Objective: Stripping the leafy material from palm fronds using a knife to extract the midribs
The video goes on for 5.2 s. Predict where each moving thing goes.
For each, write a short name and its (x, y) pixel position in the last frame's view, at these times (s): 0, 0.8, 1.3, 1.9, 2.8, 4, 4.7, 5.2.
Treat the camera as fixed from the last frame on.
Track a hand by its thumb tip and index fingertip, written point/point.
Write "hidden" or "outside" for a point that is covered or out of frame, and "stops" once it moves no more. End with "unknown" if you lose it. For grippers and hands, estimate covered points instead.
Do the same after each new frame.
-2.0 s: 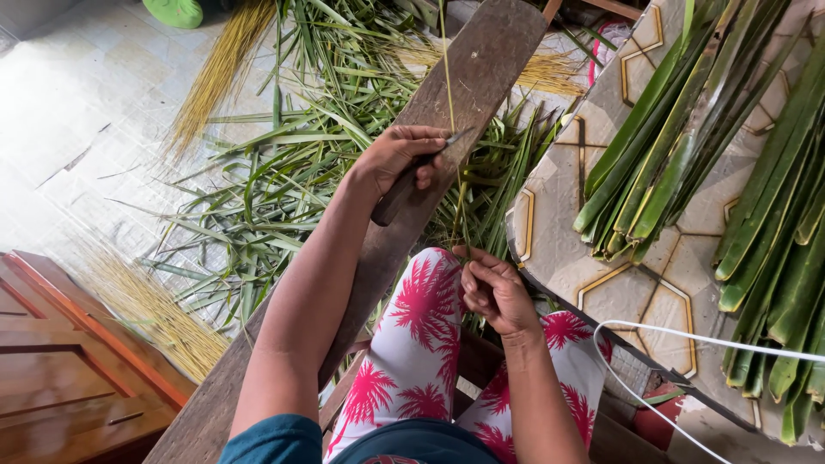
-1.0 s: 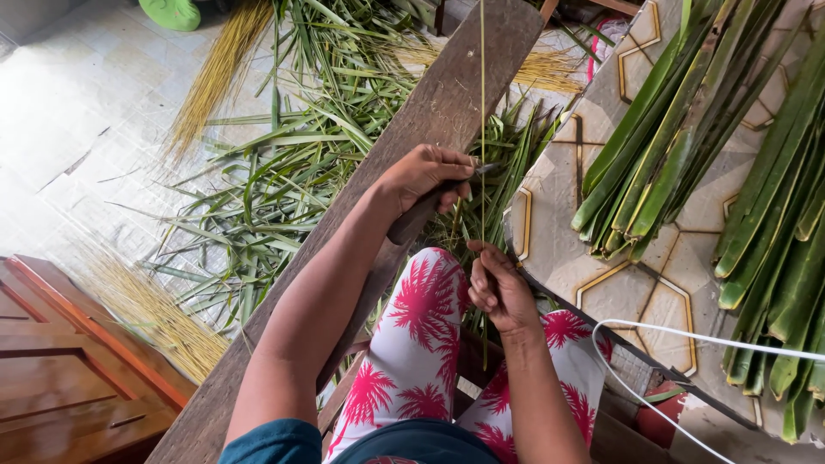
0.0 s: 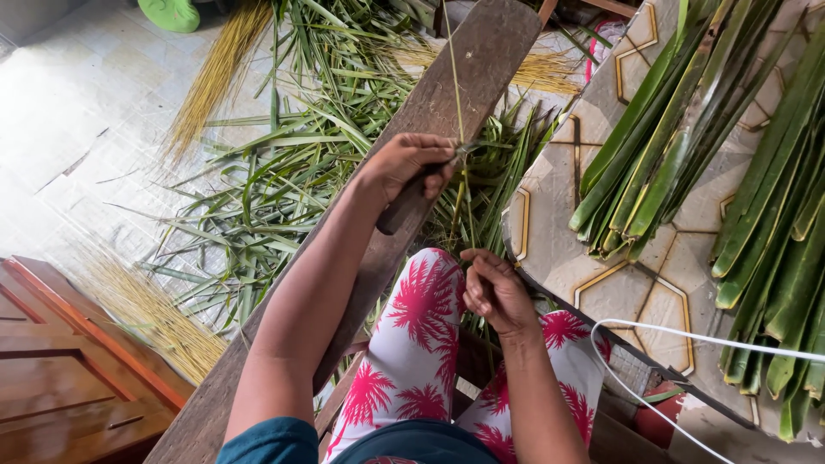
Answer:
knife with dark wooden handle: (420, 186) (416, 185) (407, 172) (430, 194) (379, 163) (358, 150) (390, 170) (372, 148)
thin yellow-green palm midrib: (465, 180) (462, 193) (458, 216) (477, 231) (464, 251) (468, 255) (458, 262) (468, 254)
left hand: (448, 153)/(450, 147) (442, 148)/(445, 143) (428, 136)/(432, 131) (457, 165)/(457, 162) (402, 124)/(401, 120) (378, 106)/(382, 105) (407, 143)/(409, 120) (387, 146)/(396, 121)
right hand: (480, 262)/(464, 253) (481, 259)/(465, 252) (472, 267)/(453, 252) (486, 259)/(466, 247) (473, 266)/(454, 258) (475, 267)/(457, 264) (463, 270)/(445, 265) (473, 256)/(457, 252)

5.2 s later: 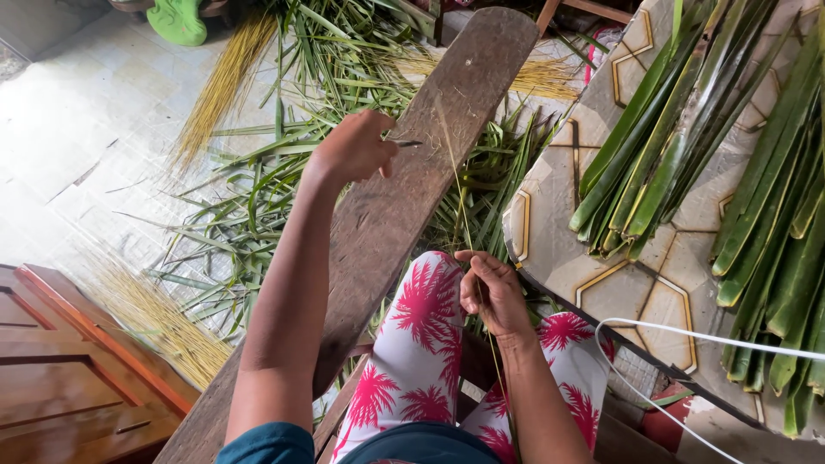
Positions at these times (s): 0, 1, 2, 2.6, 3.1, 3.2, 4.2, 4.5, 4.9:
knife with dark wooden handle: (374, 153) (392, 147) (387, 155) (366, 148) (399, 137) (411, 150) (448, 205) (457, 219) (458, 219)
thin yellow-green palm midrib: (470, 258) (471, 251) (453, 245) (465, 260) (471, 203) (477, 169) (464, 101) (460, 92) (456, 86)
left hand: (389, 151)/(397, 126) (418, 159)/(433, 130) (409, 141)/(419, 128) (393, 126)/(389, 109) (412, 72)/(377, 35) (433, 86)/(421, 63) (467, 172)/(476, 155) (479, 186)/(489, 172) (482, 188)/(491, 174)
right hand: (475, 259)/(459, 255) (479, 259)/(461, 252) (471, 294)/(456, 285) (575, 444)/(566, 422) (558, 385)/(545, 364) (548, 355)/(534, 336) (501, 201)/(491, 194) (495, 187)/(485, 191) (502, 188)/(493, 195)

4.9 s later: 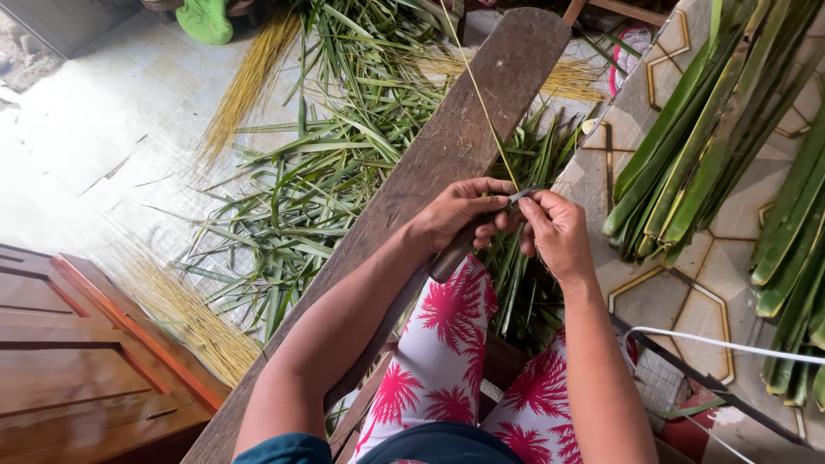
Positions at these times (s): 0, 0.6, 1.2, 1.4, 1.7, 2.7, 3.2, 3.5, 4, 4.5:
knife with dark wooden handle: (478, 229) (481, 227) (483, 222) (492, 219) (485, 220) (479, 204) (448, 170) (429, 163) (476, 218) (425, 166)
thin yellow-green palm midrib: (480, 98) (477, 93) (521, 93) (516, 86) (514, 88) (496, 93) (460, 98) (468, 101) (493, 92) (442, 104)
left hand: (503, 199)/(513, 186) (502, 202)/(511, 189) (511, 192)/(527, 184) (518, 194)/(530, 185) (515, 196)/(523, 187) (505, 181)/(511, 174) (466, 139)/(470, 130) (444, 123)/(447, 113) (504, 195)/(511, 187) (439, 128)/(445, 115)

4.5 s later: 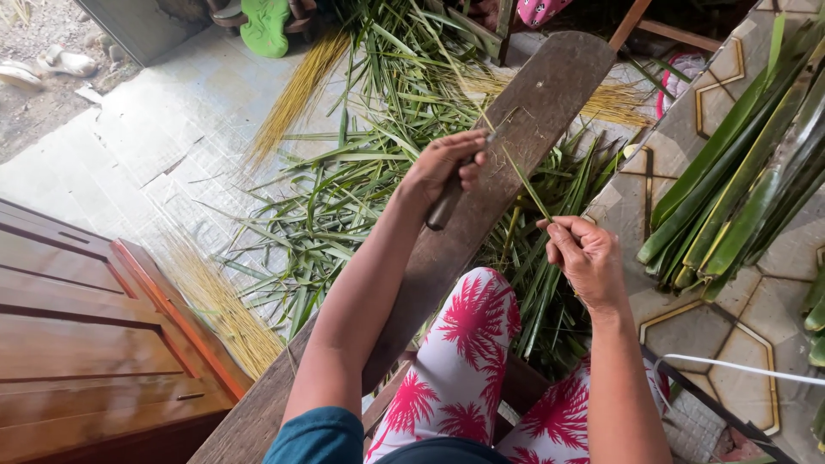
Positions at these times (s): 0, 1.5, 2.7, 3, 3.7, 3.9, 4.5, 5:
knife with dark wooden handle: (462, 175) (520, 231) (511, 219) (523, 232) (528, 230) (528, 230) (487, 174) (531, 239)
thin yellow-green palm midrib: (482, 116) (515, 103) (523, 106) (515, 104) (508, 99) (512, 99) (496, 116) (531, 110)
left hand: (478, 139)/(485, 128) (546, 203)/(550, 198) (542, 190)/(547, 183) (551, 208)/(556, 203) (552, 207)/(562, 203) (553, 205)/(562, 204) (493, 138)/(503, 126) (560, 213)/(566, 206)
right hand: (550, 225)/(541, 224) (566, 215)/(565, 210) (571, 220)/(567, 215) (573, 223)/(573, 214) (575, 221)/(573, 214) (578, 221)/(573, 218) (572, 224)/(567, 218) (580, 222)/(563, 230)

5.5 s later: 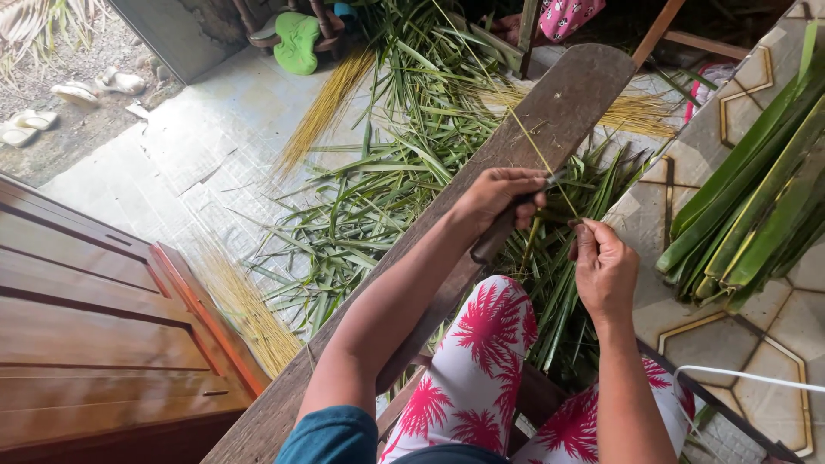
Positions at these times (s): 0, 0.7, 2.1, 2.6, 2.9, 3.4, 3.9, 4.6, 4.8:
knife with dark wooden handle: (516, 214) (523, 229) (479, 183) (531, 237) (525, 229) (517, 214) (513, 213) (494, 190) (479, 174)
thin yellow-green palm midrib: (511, 113) (545, 115) (508, 130) (550, 115) (549, 118) (539, 122) (527, 120) (505, 126) (497, 128)
left hand: (539, 180)/(544, 174) (553, 202)/(563, 196) (488, 141)/(493, 125) (559, 214)/(569, 208) (554, 204)/(564, 198) (541, 181)/(550, 173) (537, 181)/(546, 174) (508, 154)/(514, 148) (479, 138)/(481, 130)

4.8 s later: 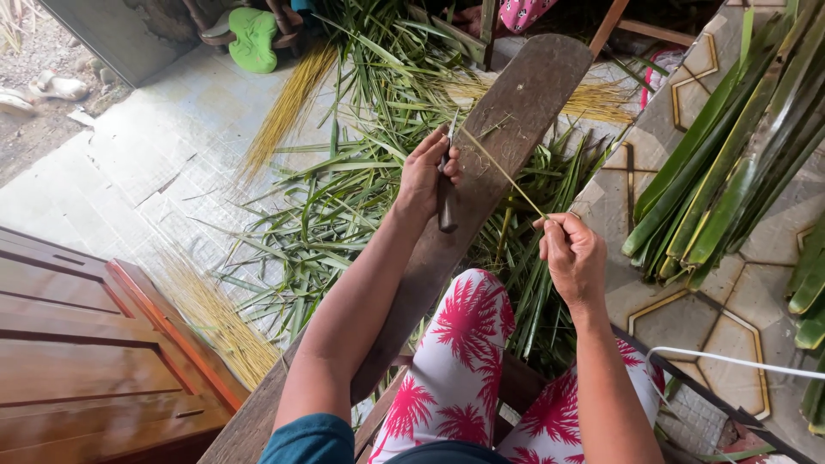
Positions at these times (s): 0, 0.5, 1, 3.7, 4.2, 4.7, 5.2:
knife with dark wooden handle: (446, 173) (504, 222) (508, 217) (471, 186) (496, 202) (503, 215) (506, 234)
thin yellow-green palm midrib: (460, 126) (482, 108) (532, 116) hidden hidden hidden hidden
thin green palm midrib: hidden hidden hidden hidden hidden outside (610, 383)
left hand: (443, 137)/(445, 128) (532, 195)/(525, 196) (537, 189)/(535, 186) (485, 158)/(483, 164) (504, 172)/(512, 174) (519, 190)/(530, 198) (530, 211)/(537, 225)
right hand: (549, 227)/(534, 229) (551, 220)/(541, 220) (573, 209)/(558, 213) unknown

